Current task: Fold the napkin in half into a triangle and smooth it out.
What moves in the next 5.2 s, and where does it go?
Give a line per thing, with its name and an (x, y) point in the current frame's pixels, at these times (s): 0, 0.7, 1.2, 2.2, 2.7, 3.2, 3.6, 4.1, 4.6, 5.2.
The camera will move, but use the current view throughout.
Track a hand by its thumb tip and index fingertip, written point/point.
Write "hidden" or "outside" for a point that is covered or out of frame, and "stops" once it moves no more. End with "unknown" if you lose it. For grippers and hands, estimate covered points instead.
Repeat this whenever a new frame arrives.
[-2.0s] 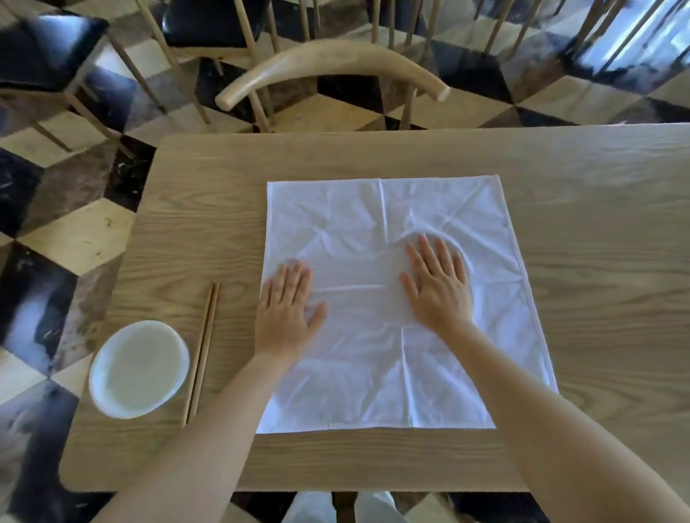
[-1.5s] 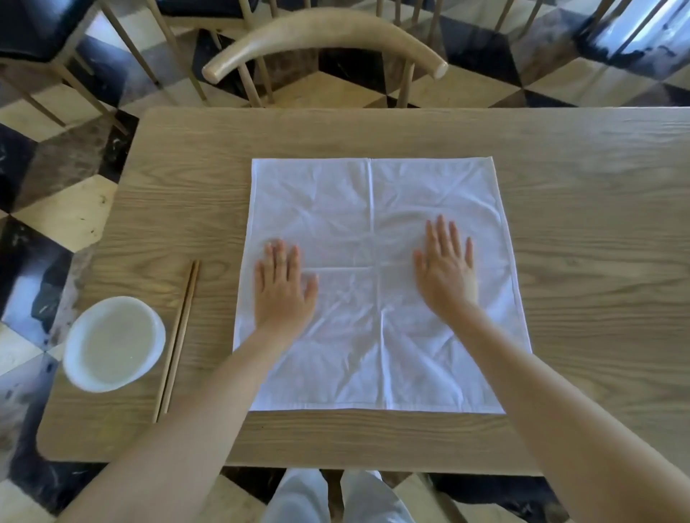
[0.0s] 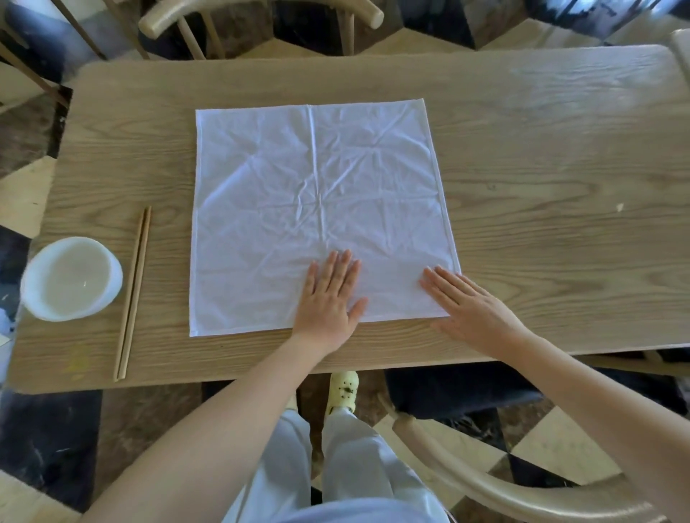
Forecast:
white cloth napkin: (320, 213) (316, 214) (311, 208) (294, 204) (290, 213) (284, 191) (278, 184) (274, 178) (273, 181) (280, 164)
left hand: (364, 297)/(354, 258) (414, 276)/(416, 254) (288, 178)/(284, 196) (198, 115)/(201, 115) (204, 123)/(201, 119) (200, 283)/(189, 267) (197, 319)/(191, 313) (193, 316)/(187, 319) (192, 318)/(182, 329) (217, 306)/(194, 284)
right hand: (434, 319)/(431, 280) (430, 250)/(428, 247) (311, 140)/(310, 141) (218, 111)/(221, 116) (226, 108)/(226, 111) (227, 103)/(229, 107) (228, 101)/(229, 105) (231, 99)/(230, 99) (195, 127)/(200, 109) (210, 219)/(207, 186)

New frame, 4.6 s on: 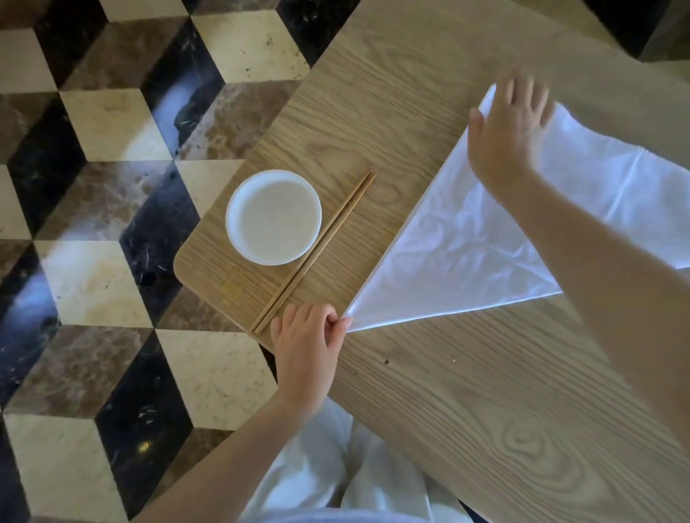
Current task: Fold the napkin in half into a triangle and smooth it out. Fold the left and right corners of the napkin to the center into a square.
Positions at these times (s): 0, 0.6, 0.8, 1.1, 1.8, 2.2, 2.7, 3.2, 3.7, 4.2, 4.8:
white cloth napkin: (517, 221) (548, 210) (554, 212) (559, 213) (595, 203) (586, 191) (581, 196) (578, 193) (584, 194) stops
left hand: (345, 320)/(332, 326) (376, 327)/(367, 285) (350, 319)/(366, 292) (331, 323)/(356, 307) (382, 258)/(392, 250) (526, 87)/(516, 88) (510, 94)/(504, 96) (510, 162)/(516, 117) (551, 174)/(556, 130) (553, 226)/(555, 181) (562, 233)/(556, 181)
right hand: (487, 110)/(506, 87) (424, 224)/(444, 182) (449, 191)/(475, 149) (449, 240)/(466, 195) (443, 268)/(437, 239) (536, 252)/(538, 265) (555, 256)/(556, 261) (494, 226)/(527, 195) (576, 277)/(601, 249) (649, 219)/(673, 184) (584, 249)/(597, 211)

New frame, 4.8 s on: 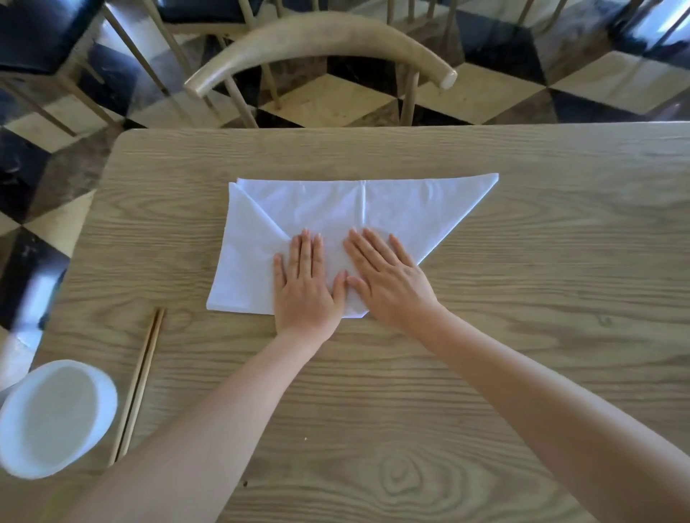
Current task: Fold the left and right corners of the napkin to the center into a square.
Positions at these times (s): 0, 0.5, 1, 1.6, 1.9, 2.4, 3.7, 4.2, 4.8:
white cloth napkin: (334, 235) (334, 235) (330, 238) (317, 248) (304, 244) (296, 246) stops
left hand: (339, 271)/(311, 236) (354, 276)/(329, 238) (394, 297)/(382, 271) (391, 151)/(381, 141) (285, 162)/(290, 162) (258, 173)/(253, 160) (351, 237)/(361, 210) (354, 222)/(363, 190) (360, 236)/(369, 203)
right hand: (354, 277)/(353, 241) (456, 199)/(465, 167) (491, 195)/(483, 185) (379, 133)/(379, 136) (333, 229)/(345, 199) (351, 289)/(352, 273) (336, 277)/(353, 241) (329, 291)/(354, 251) (334, 320)/(356, 279)

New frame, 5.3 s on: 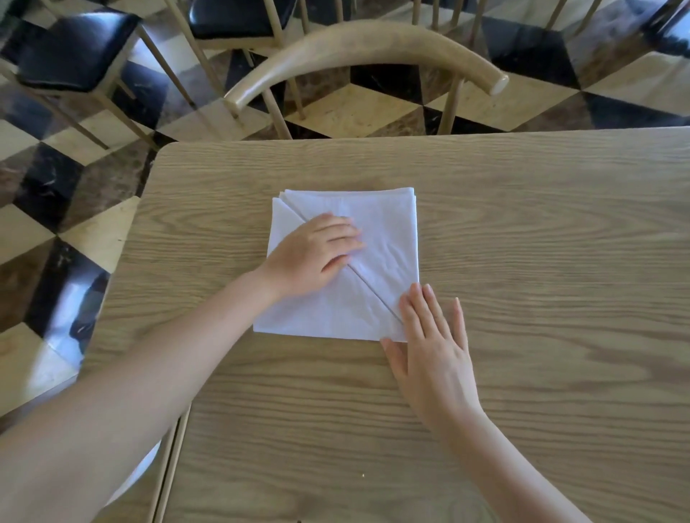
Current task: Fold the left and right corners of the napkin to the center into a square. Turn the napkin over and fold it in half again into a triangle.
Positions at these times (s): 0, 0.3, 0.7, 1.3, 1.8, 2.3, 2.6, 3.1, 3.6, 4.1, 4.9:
white cloth napkin: (343, 264) (343, 264) (343, 264) (338, 262) (338, 263) (333, 260) (340, 261) (377, 216) (465, 333) (417, 258) (418, 258)
left hand: (346, 253)/(358, 238) (346, 260)/(345, 249) (389, 341)/(390, 299) (399, 331)/(403, 310) (400, 326)/(394, 307) (374, 312)/(389, 285) (377, 305)/(395, 283) (359, 94)/(361, 103) unknown
right hand: (390, 337)/(408, 300) (394, 329)/(397, 305) (428, 333)/(414, 327) (421, 336)/(409, 338) (424, 325)/(415, 329) (405, 311)/(390, 315) (410, 298)/(396, 268) (431, 99)/(424, 107) (611, 148)/(563, 189) (443, 152)/(457, 176) (505, 244)/(512, 227)

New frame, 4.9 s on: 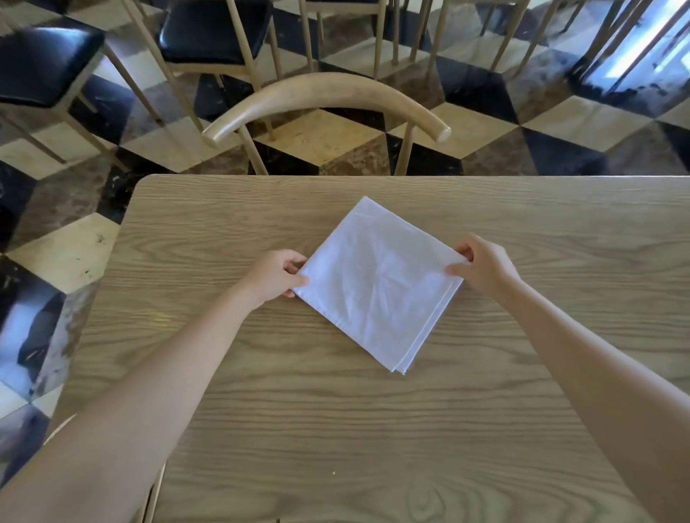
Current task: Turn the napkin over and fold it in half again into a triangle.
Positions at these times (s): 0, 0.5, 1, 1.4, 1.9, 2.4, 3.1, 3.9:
white cloth napkin: (379, 283) (387, 283) (388, 284) (387, 286) (390, 285) (391, 285) (395, 284) (401, 317)
left hand: (306, 281)/(311, 268) (311, 278)/(312, 272) (309, 291)/(308, 274) (394, 383)/(392, 366) (398, 365)/(401, 370) (400, 356)/(404, 350) (316, 284)/(315, 273) (296, 297)/(312, 294)
right hand: (449, 270)/(454, 257) (460, 266)/(457, 257) (467, 266)/(455, 262) (451, 265)/(453, 263) (456, 262)/(454, 262) (472, 258)/(471, 267) (459, 265)/(461, 263) (482, 278)/(465, 278)

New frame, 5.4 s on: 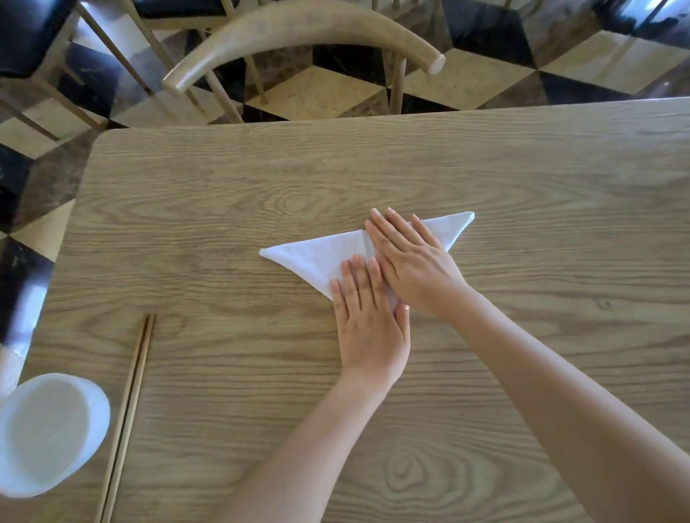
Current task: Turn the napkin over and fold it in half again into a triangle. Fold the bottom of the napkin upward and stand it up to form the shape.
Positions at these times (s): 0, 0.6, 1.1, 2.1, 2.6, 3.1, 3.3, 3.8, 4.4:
white cloth napkin: (367, 253) (371, 255) (371, 255) (372, 263) (373, 264) (368, 255) (359, 253) (375, 243) (359, 273)
left hand: (398, 298)/(365, 262) (400, 298)/(369, 263) (331, 264)/(320, 230) (381, 237)/(367, 220) (390, 234)/(365, 234) (361, 248)/(380, 221) (369, 241)/(402, 206) (383, 221)/(369, 224) (323, 308)/(321, 262)
right hand: (380, 254)/(373, 218) (432, 196)/(440, 161) (340, 289)/(357, 249) (392, 319)/(411, 290) (361, 338)/(395, 304) (360, 264)/(392, 234) (370, 256)/(380, 256) (405, 241)/(398, 230) (442, 287)/(438, 264)

